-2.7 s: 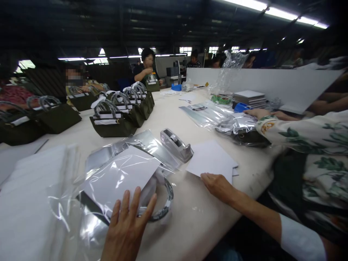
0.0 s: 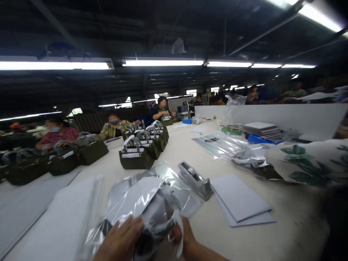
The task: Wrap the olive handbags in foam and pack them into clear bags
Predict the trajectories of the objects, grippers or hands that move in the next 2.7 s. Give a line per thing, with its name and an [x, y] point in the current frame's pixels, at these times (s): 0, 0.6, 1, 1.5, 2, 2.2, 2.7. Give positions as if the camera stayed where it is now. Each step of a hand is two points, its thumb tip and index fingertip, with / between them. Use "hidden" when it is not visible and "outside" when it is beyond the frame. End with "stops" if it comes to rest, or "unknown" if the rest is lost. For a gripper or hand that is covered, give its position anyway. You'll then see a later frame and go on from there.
foam-wrapped olive handbag in clear bag: [139, 216] [140, 208] [180, 217] [172, 220] [176, 235] [176, 226] [178, 230]
cardboard insert sheet: hidden hidden hidden hidden hidden [195, 214] [214, 254]
right hand: [167, 215]/[169, 228] [167, 142]/[173, 147] [180, 166]/[185, 164] unknown

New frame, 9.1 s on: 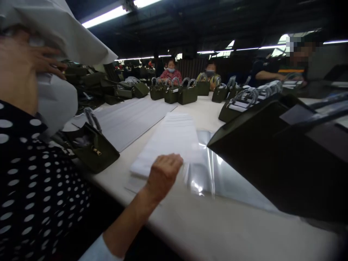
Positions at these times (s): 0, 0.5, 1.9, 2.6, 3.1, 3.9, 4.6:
olive handbag with wrapped handles: hidden [221, 196] [206, 185] [206, 185] [206, 185] [211, 202] [209, 193]
white foam wrapping sheet: [182, 138] [204, 143] [197, 139] [196, 116] [217, 127] [210, 169] hidden
left hand: [178, 166]/[180, 163] [201, 235]/[205, 233] [169, 174]/[168, 165] [203, 109]/[182, 96] [230, 152]/[225, 133] [225, 171]/[216, 163] unknown

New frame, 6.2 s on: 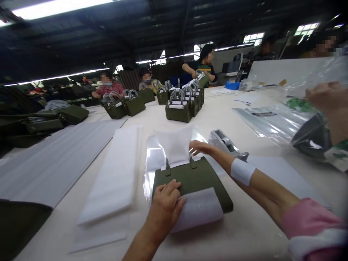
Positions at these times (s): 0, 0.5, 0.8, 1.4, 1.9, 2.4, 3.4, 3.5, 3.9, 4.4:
olive handbag with wrapped handles: [191, 190] [190, 187] [189, 189] [189, 181] [188, 182] [186, 185] [184, 188] stops
white foam wrapping sheet: [196, 209] [186, 208] [188, 205] [191, 175] [191, 179] stops
piece of clear tape: hidden hidden hidden hidden hidden [239, 146] [215, 192] [211, 199] [208, 198] [214, 208]
left hand: [182, 197]/[182, 200] [186, 165]/[183, 158] [204, 145]/[201, 147] [209, 197]/[213, 191] [205, 201]/[208, 197] [201, 202]/[208, 198] [200, 209]/[207, 201] [200, 209]/[206, 201] [202, 208]/[208, 207] [204, 207]/[211, 201]
right hand: [185, 139]/[185, 140] [219, 221]/[211, 200] [218, 219]/[211, 198] [218, 213]/[219, 197] [245, 160]/[243, 153] [239, 144]/[244, 146] [220, 193]/[217, 199] [214, 196]/[212, 202] [210, 196]/[212, 206] [215, 205]/[222, 200]

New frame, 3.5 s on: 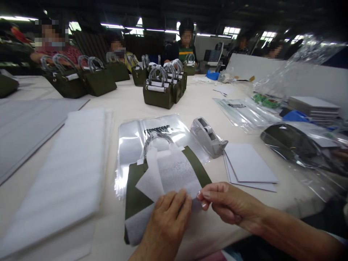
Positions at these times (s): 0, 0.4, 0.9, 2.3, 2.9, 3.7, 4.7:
olive handbag with wrapped handles: [166, 188] [165, 188] [167, 189] [168, 192] [173, 183] [171, 188] [171, 185]
white foam wrapping sheet: [170, 178] [170, 176] [172, 177] [166, 161] [166, 176] [164, 179] [167, 183]
piece of clear tape: [198, 197] [195, 196] [201, 206] hidden hidden hidden hidden
left hand: [185, 210]/[191, 199] [187, 209]/[193, 205] [189, 207]/[197, 199] [150, 157]/[152, 151] [151, 172]/[155, 162] [140, 225]/[140, 225] [129, 210]/[133, 203]
right hand: [203, 195]/[199, 201] [197, 194]/[198, 204] [203, 204]/[208, 195] [172, 177]/[168, 159] [182, 186]/[165, 177] [168, 202]/[148, 199] [158, 225]/[142, 223]

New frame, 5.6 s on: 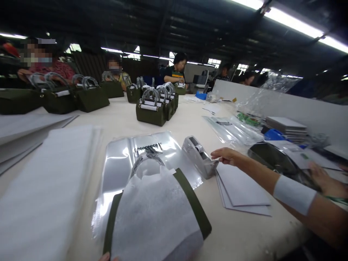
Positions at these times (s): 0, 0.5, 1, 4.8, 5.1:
right hand: [212, 152]/[212, 154] [223, 167]/[228, 168] [220, 177]/[223, 181] unknown

